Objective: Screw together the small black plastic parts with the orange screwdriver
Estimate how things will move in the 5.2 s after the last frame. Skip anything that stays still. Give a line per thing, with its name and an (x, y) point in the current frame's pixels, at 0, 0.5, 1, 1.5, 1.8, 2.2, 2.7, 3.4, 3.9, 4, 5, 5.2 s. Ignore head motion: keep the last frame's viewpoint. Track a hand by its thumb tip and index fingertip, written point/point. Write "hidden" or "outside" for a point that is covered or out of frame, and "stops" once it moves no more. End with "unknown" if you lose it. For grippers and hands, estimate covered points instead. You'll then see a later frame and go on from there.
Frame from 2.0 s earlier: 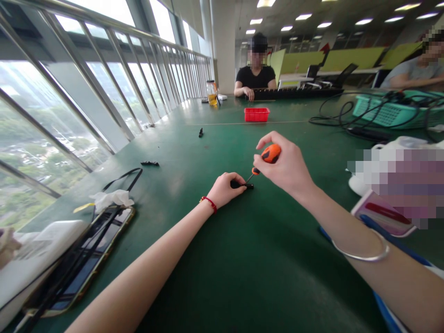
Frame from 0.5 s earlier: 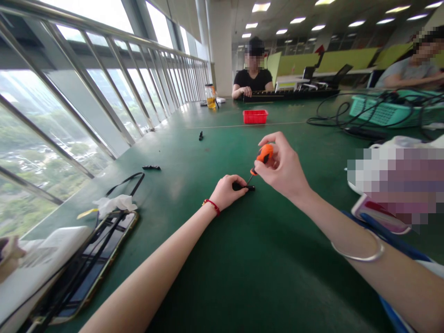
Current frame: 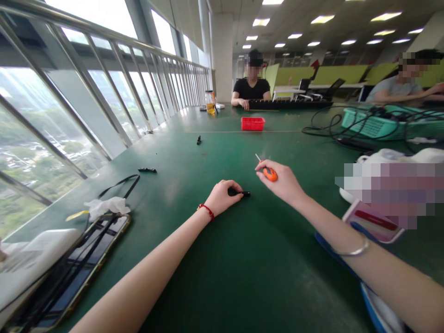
orange and black screwdriver: (268, 171) (258, 188) (257, 189) (257, 189) (258, 187) (259, 189) (264, 195) (276, 181) (273, 182) (271, 182) (267, 186) (267, 186)
small black plastic housing: (239, 193) (239, 192) (238, 191) (237, 191) (237, 190) (240, 189) (247, 195) (248, 194) (209, 184) (186, 187) (160, 193) (160, 193)
left hand: (242, 195)/(242, 194) (242, 195)/(241, 194) (242, 195)/(242, 194) (241, 193)/(242, 193) (241, 191)/(241, 193) (242, 184)/(241, 187) (248, 199)/(248, 197) (251, 210)/(250, 207) (213, 198)/(213, 195) (193, 196)/(192, 195) (161, 192)/(154, 194) (161, 192)/(154, 195)
right hand: (260, 175)/(258, 172) (250, 195)/(250, 191) (251, 195)/(250, 193) (250, 196)/(250, 193) (250, 194)/(249, 188) (251, 192)/(250, 190) (253, 202)/(252, 199) (265, 181)/(263, 184) (263, 183)/(261, 185) (262, 184)/(260, 186) (259, 189)/(256, 190) (260, 189)/(256, 190)

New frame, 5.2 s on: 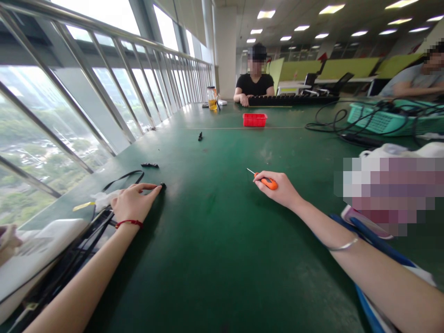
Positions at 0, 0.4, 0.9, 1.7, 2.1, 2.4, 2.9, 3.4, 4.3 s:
orange and black screwdriver: (265, 181) (265, 181) (265, 181) (252, 189) (253, 193) (254, 195) (256, 192) (257, 186) (258, 188)
thin black plastic piece: hidden hidden hidden (216, 198) (242, 196) (240, 195) (240, 194) (162, 182) hidden
left hand: (162, 186)/(155, 189) (161, 185)/(155, 187) (162, 186)/(155, 190) (213, 203)/(213, 201) (238, 203)/(239, 201) (239, 202)/(240, 196) (237, 197)/(238, 194) (163, 184)/(160, 185) (161, 189)/(155, 192)
right hand: (258, 184)/(254, 185) (257, 184)/(254, 185) (257, 184)/(254, 185) (244, 194)/(240, 191) (244, 201)/(242, 196) (245, 201)/(241, 197) (247, 197)/(244, 194) (250, 190)/(247, 185) (251, 191)/(247, 188)

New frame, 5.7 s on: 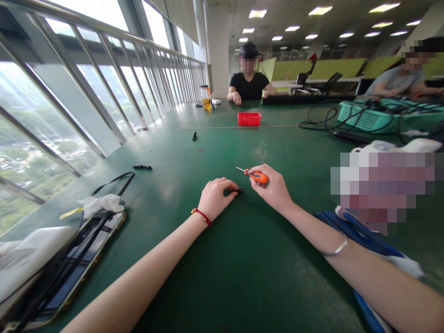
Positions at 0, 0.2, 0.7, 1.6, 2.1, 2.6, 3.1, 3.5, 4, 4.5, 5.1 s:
orange and black screwdriver: (255, 176) (258, 174) (267, 166) (252, 157) (253, 156) (258, 164) (253, 160) stops
right hand: (252, 181)/(249, 176) (251, 176)/(254, 172) (258, 162)/(270, 164) (247, 156)/(250, 152) (246, 149)/(251, 153) (253, 159)/(254, 157) (246, 154)/(248, 154) (248, 153)/(251, 150) (247, 147)/(254, 159) (246, 152)/(251, 155) (249, 154)/(249, 149)

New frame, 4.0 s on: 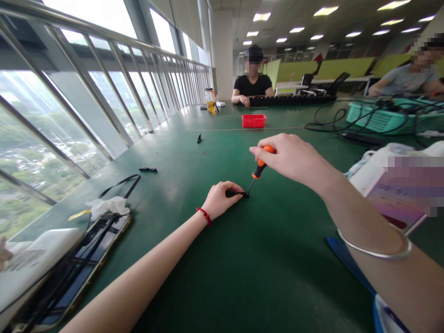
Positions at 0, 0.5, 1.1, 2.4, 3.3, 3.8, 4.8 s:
orange and black screwdriver: (262, 163) (261, 161) (261, 162) (261, 162) (261, 163) (256, 163) (251, 164)
right hand: (253, 151)/(260, 162) (253, 156)/(258, 158) (256, 157)/(255, 152) (255, 157)/(255, 151) (253, 156)/(255, 156) (251, 148)/(256, 162) (245, 163)/(245, 155)

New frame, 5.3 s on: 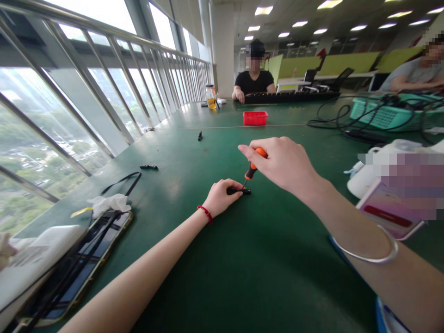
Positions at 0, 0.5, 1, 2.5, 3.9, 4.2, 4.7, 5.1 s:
orange and black screwdriver: (253, 166) (255, 164) (255, 163) (278, 194) (300, 219) (294, 211) (296, 207) (297, 223)
small black plastic housing: (239, 191) (239, 190) (239, 190) (253, 222) stops
left hand: (241, 193)/(243, 191) (241, 193)/(243, 191) (241, 193)/(244, 191) (257, 227)/(257, 223) stops
right hand: (246, 150)/(252, 161) (243, 157)/(246, 147) (247, 147)/(251, 155) (271, 177)/(273, 186) (289, 202)/(295, 199) (286, 213)/(296, 183) (277, 208)/(293, 182) (283, 210)/(291, 196)

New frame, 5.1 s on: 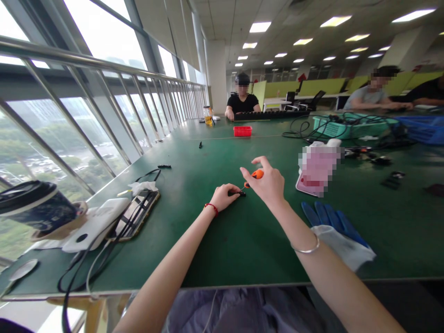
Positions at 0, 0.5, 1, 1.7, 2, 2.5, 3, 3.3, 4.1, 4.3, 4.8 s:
orange and black screwdriver: (253, 178) (257, 177) (248, 185) (248, 191) (248, 192) (249, 192) (249, 194) (250, 194) (250, 194) (250, 194) (253, 187)
right hand: (245, 169)/(251, 167) (250, 169)/(251, 178) (246, 193)/(244, 193) (244, 197)/(244, 196) (244, 198)/(245, 197) (245, 198)/(245, 196) (245, 199)/(244, 197) (245, 198)/(244, 198) (245, 200)/(244, 197) (245, 199)/(244, 197) (247, 194)/(245, 191)

